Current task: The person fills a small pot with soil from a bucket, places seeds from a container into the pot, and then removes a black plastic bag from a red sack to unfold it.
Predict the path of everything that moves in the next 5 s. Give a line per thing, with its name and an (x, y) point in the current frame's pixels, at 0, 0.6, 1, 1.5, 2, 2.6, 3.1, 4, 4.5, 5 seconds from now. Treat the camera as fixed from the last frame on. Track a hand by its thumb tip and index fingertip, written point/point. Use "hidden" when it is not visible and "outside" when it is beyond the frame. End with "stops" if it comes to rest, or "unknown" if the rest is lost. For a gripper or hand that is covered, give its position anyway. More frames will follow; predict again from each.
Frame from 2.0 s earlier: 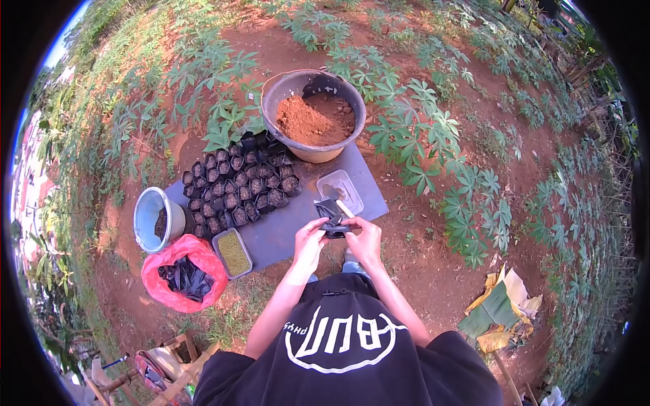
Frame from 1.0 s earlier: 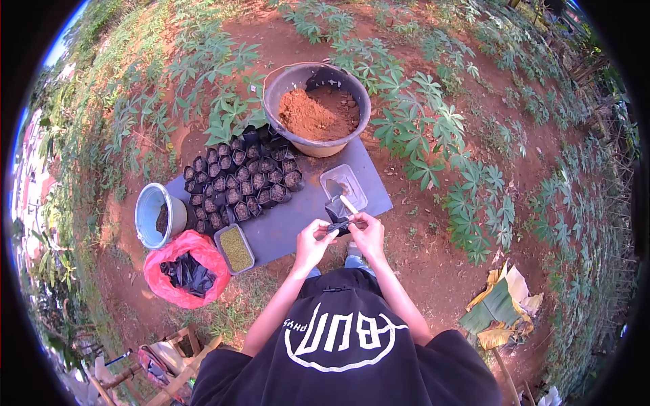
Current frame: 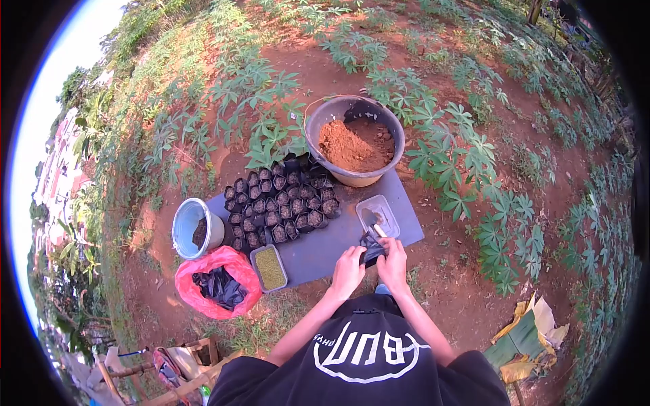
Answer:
small black plastic polybag: (372, 250) (374, 248) (370, 248) (368, 260) (368, 251) (363, 259) (361, 266) (356, 267) (364, 257) (365, 256)
right hand: (385, 256)/(383, 242) (385, 253)/(381, 239) (383, 253)/(382, 247) (381, 257)/(376, 250) (382, 256)/(381, 245) (367, 263)/(369, 260) (370, 258)/(371, 263) (370, 259)/(367, 261) (375, 251)/(374, 253) (375, 250)/(374, 251)

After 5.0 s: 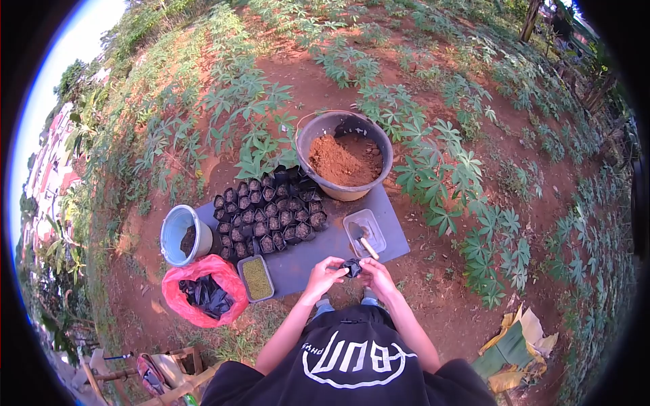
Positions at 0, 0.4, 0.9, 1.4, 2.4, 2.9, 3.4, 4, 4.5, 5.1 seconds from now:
small black plastic polybag: (351, 268) (345, 269) (342, 269) (346, 267) (369, 264) (379, 261) (356, 243) (321, 227) (324, 238) (339, 229)
left hand: (347, 269)/(345, 262) (341, 270)/(342, 263) (336, 272)/(338, 264) (339, 267)/(336, 263) (362, 261)/(364, 253) (367, 264)/(369, 259) (350, 254)/(348, 251) (312, 228)/(311, 220) (317, 241)/(318, 233) (333, 231)/(334, 221)
right hand: (362, 262)/(360, 263) (354, 266)/(354, 267) (353, 267)/(353, 267) (361, 263)/(356, 265) (373, 267)/(371, 268) (383, 262)/(384, 259) (358, 251)/(358, 248) (331, 229)/(331, 230) (333, 233)/(339, 229) (342, 233)/(343, 224)

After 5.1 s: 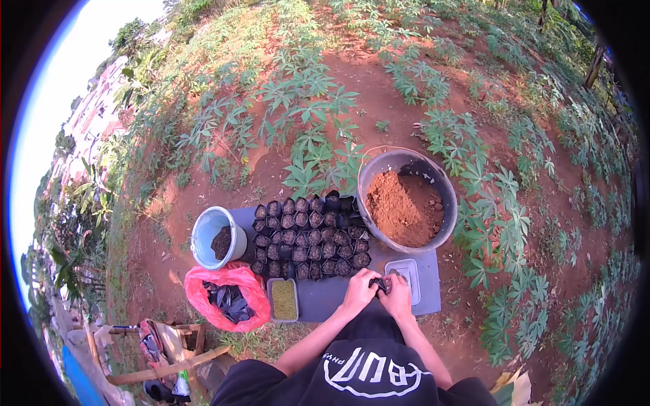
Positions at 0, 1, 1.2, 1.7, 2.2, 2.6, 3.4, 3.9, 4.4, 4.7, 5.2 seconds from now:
small black plastic polybag: (381, 284) (402, 278) (405, 273) (401, 272) (394, 281) (395, 288) (397, 282) (393, 289) stops
left hand: (375, 285)/(378, 275) (392, 285)/(391, 278) (392, 280)/(391, 275) (394, 283)/(393, 271) (386, 284)/(381, 277) (385, 289)/(385, 283) (389, 288)/(384, 287) (382, 285)/(379, 288) (390, 287)/(386, 284) (385, 286)/(383, 285) (381, 284)/(381, 283)
right hand: (383, 289)/(386, 280) (414, 281)/(418, 267) (417, 281)/(420, 265) (408, 278)/(410, 264) (405, 283)/(405, 276) (403, 290)/(402, 282) (406, 283)/(405, 275) (405, 290)/(404, 288) (408, 288)/(407, 285) (407, 288)/(406, 285) (402, 287)/(401, 283)

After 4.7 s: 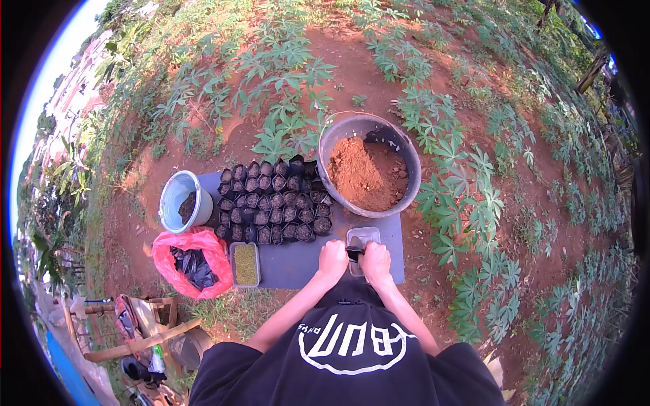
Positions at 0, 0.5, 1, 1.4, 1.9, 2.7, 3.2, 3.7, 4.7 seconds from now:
small black plastic polybag: (354, 253) (351, 252) (352, 251) (354, 254) (362, 252) (357, 257) (335, 258) (284, 265) (286, 281)
left hand: (344, 250)/(342, 250) (340, 248)/(340, 248) (339, 250)/(340, 250) (342, 253)/(342, 252) (352, 252)/(351, 250) (348, 262)/(348, 256) (324, 263)/(325, 255) (272, 264)/(273, 258) (277, 287)/(282, 277)
right hand: (367, 254)/(366, 251) (361, 252)/(360, 249) (367, 252)/(364, 250) (368, 253)/(366, 251) (375, 252)/(375, 251) (357, 264)/(363, 246) (346, 263)/(349, 252) (295, 267)/(298, 258) (303, 289)/(305, 280)

